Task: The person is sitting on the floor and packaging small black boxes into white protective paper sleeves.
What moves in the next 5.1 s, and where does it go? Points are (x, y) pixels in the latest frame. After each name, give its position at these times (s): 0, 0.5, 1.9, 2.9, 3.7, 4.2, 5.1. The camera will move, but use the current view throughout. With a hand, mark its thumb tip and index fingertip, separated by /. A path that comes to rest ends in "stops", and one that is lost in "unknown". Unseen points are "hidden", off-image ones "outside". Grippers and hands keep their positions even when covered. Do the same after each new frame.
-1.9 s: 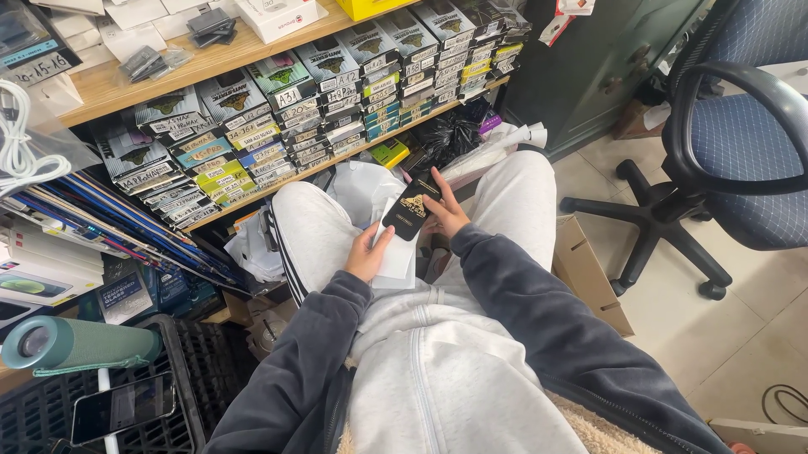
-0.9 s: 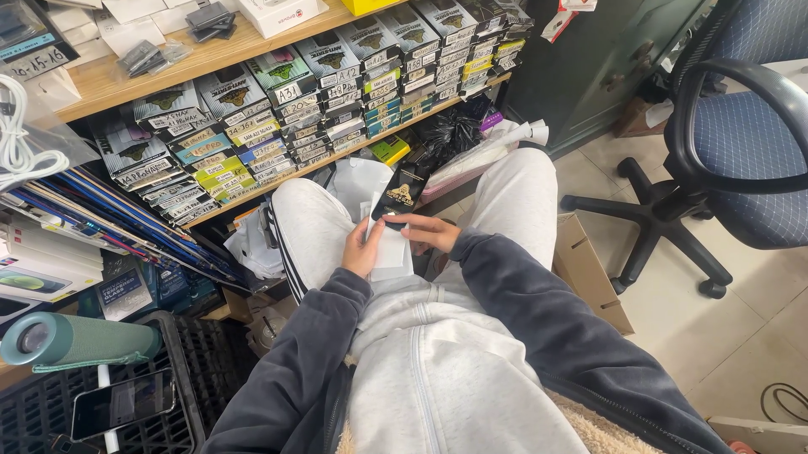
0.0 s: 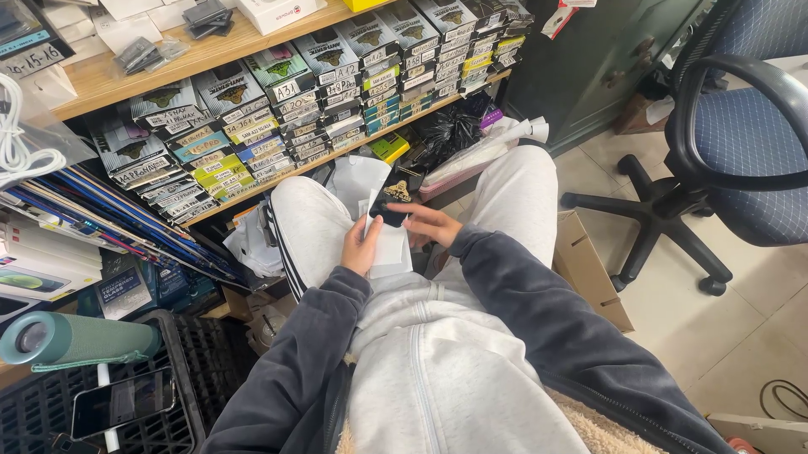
black screen protector with gold logo: (396, 195) (394, 193) (411, 203) (413, 205) (402, 199) (399, 197) (407, 205)
right hand: (404, 222)/(393, 206) (405, 227)/(392, 227) (420, 197)/(421, 174) (414, 204)/(418, 175) (404, 211)/(395, 196) (420, 184)/(424, 163) (424, 187)/(431, 165)

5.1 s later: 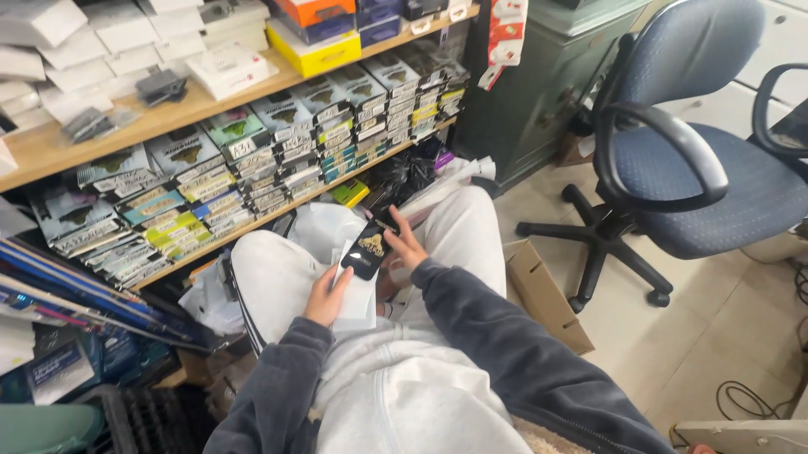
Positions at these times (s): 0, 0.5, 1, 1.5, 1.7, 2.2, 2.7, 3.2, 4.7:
black screen protector with gold logo: (371, 247) (371, 250) (371, 247) (365, 243) (369, 247) (356, 239) (372, 244) (374, 239) (388, 226)
stack of white paper sleeves: (353, 322) (354, 326) (356, 323) (357, 320) (357, 323) (357, 311) (360, 317) (362, 317) (356, 302)
right hand: (386, 230)/(391, 208) (365, 250)/(357, 239) (365, 274)/(353, 262) (367, 281)/(352, 263) (378, 245)/(372, 227) (366, 262)/(353, 261) (363, 272)/(350, 260) (381, 241)/(382, 240) (393, 230)/(392, 224)

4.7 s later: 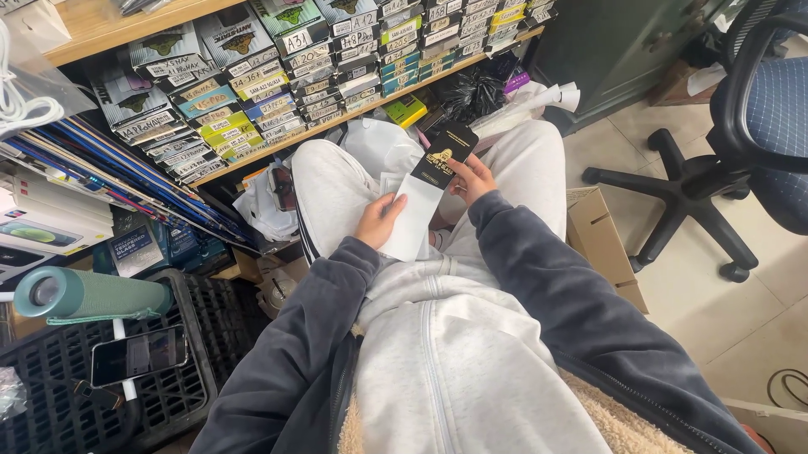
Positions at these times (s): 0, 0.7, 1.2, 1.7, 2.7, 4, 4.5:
black screen protector with gold logo: (444, 156) (425, 174) hidden hidden hidden hidden hidden
white paper sleeve: (410, 219) (410, 219) (410, 216) (603, 150) hidden hidden hidden
white paper sleeve: hidden hidden hidden (405, 222) (421, 215) (420, 215) (413, 223)
stack of white paper sleeves: (401, 233) (394, 219) (394, 216) (401, 221) (418, 215) (403, 237) (401, 239)
left hand: (413, 196)/(404, 197) (413, 197)/(402, 197) (406, 192)/(404, 194) (409, 210)/(412, 205) (424, 204)/(428, 200) (412, 203)/(406, 195) (410, 211)/(403, 207)
right hand: (449, 162)/(449, 155) (439, 171)/(436, 162) (428, 188)/(425, 179) (646, 152)/(647, 147) (559, 289)/(558, 285) (442, 184)/(443, 174) (439, 190)/(434, 193)

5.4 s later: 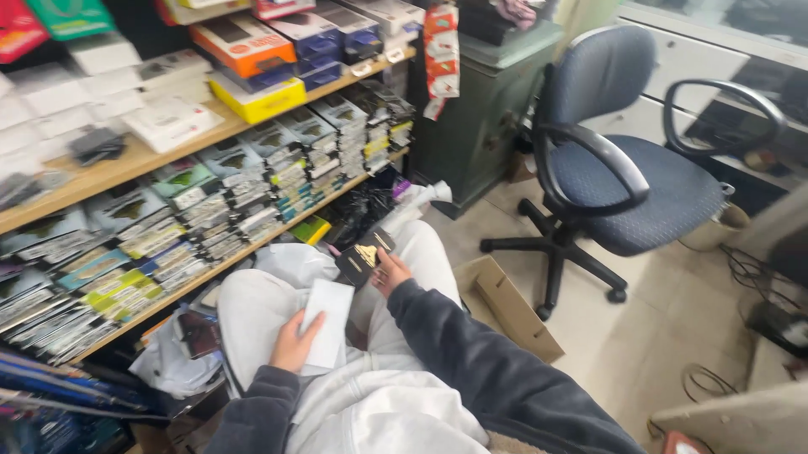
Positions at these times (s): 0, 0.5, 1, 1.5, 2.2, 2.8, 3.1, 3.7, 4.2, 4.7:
black screen protector with gold logo: (365, 256) (336, 285) (335, 284) (335, 283) (333, 281) (326, 278) (323, 280) (332, 281) (335, 287) (334, 289)
white paper sleeve: (326, 323) (323, 338) (321, 338) (321, 337) (320, 330) (322, 326) (322, 328) (326, 329) (330, 335) (329, 338)
stack of white paper sleeves: (318, 346) (319, 362) (321, 360) (325, 360) (323, 352) (326, 345) (326, 346) (329, 346) (333, 351) (333, 353)
left hand: (320, 321)/(316, 313) (316, 318)/(318, 315) (314, 318)/(317, 315) (315, 317)/(316, 311) (318, 308)/(316, 305) (315, 301)/(313, 297) (312, 301)/(312, 299) (316, 302)/(310, 303) (320, 308)/(323, 312) (318, 316)/(319, 310)
right hand: (382, 251)/(377, 254) (352, 276)/(359, 259) (335, 303)/(316, 295) (333, 323)/(311, 301) (332, 294)/(327, 273) (329, 300)/(320, 288) (335, 277)/(334, 252) (339, 271)/(343, 247) (326, 302)/(316, 285) (336, 322)/(313, 307)

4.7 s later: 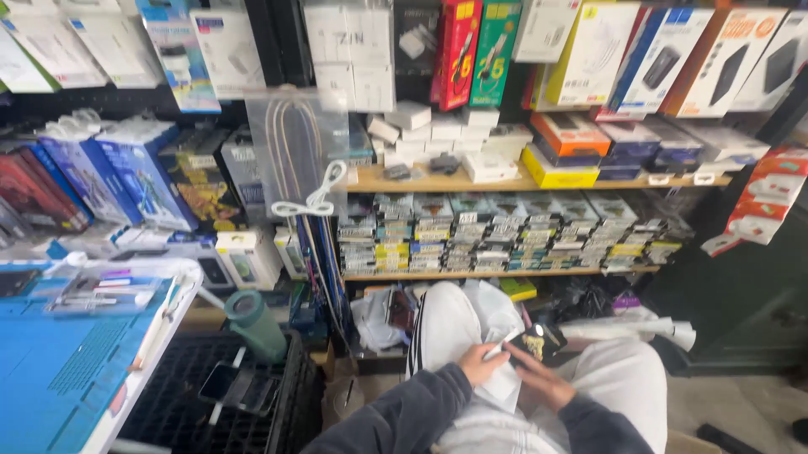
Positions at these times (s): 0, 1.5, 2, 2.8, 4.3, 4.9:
black screen protector with gold logo: (532, 346) (531, 343) (533, 333) (535, 335) (560, 329) (554, 324)
white paper sleeve: (501, 382) (498, 374) (504, 369) (502, 369) (507, 367) (509, 368)
stack of white paper sleeves: (497, 397) (488, 391) (496, 385) (497, 386) (498, 372) (499, 367)
right hand: (519, 373)/(505, 347) (547, 341)/(561, 324) (546, 341)/(550, 321) (525, 348)/(526, 325) (562, 337)/(564, 335) (558, 336)/(556, 333)

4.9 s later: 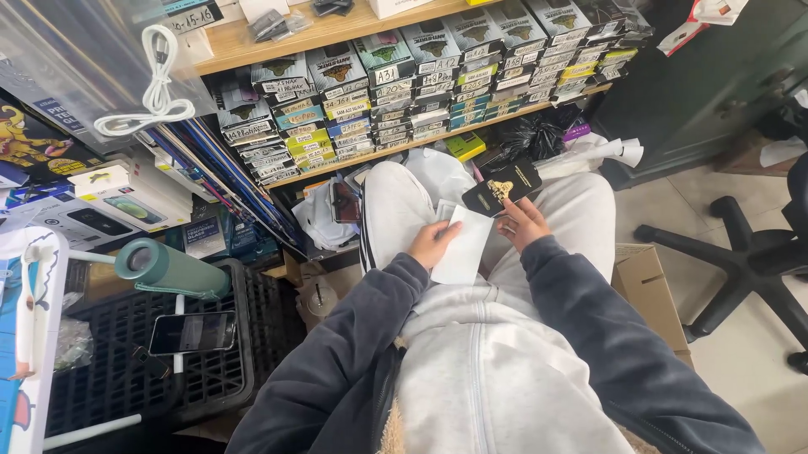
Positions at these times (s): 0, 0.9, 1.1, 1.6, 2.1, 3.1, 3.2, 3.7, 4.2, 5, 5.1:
black screen protector with gold logo: (501, 189) (478, 211) (487, 201) hidden hidden hidden hidden hidden hidden hidden hidden
white paper sleeve: (462, 246) (452, 253) (456, 243) (458, 244) (658, 238) hidden hidden hidden hidden hidden hidden
left hand: (465, 225)/(461, 228) (458, 231)/(444, 227) (461, 228)/(444, 228) (460, 226)/(443, 227) (456, 239)/(463, 236) (445, 231)/(451, 231) (440, 232)/(446, 232) (443, 243)/(454, 231) (446, 236)/(451, 226) (461, 244)/(442, 229) (461, 247)/(445, 232)
right hand: (506, 201)/(504, 198) (482, 217)/(488, 194) (492, 210)/(501, 190) (481, 226)/(480, 210) (691, 252)/(705, 250) (564, 340)/(564, 334) (580, 314)/(579, 308) (480, 206)/(483, 198) (483, 220)/(485, 211) (471, 215)/(471, 219) (494, 202)/(494, 202)

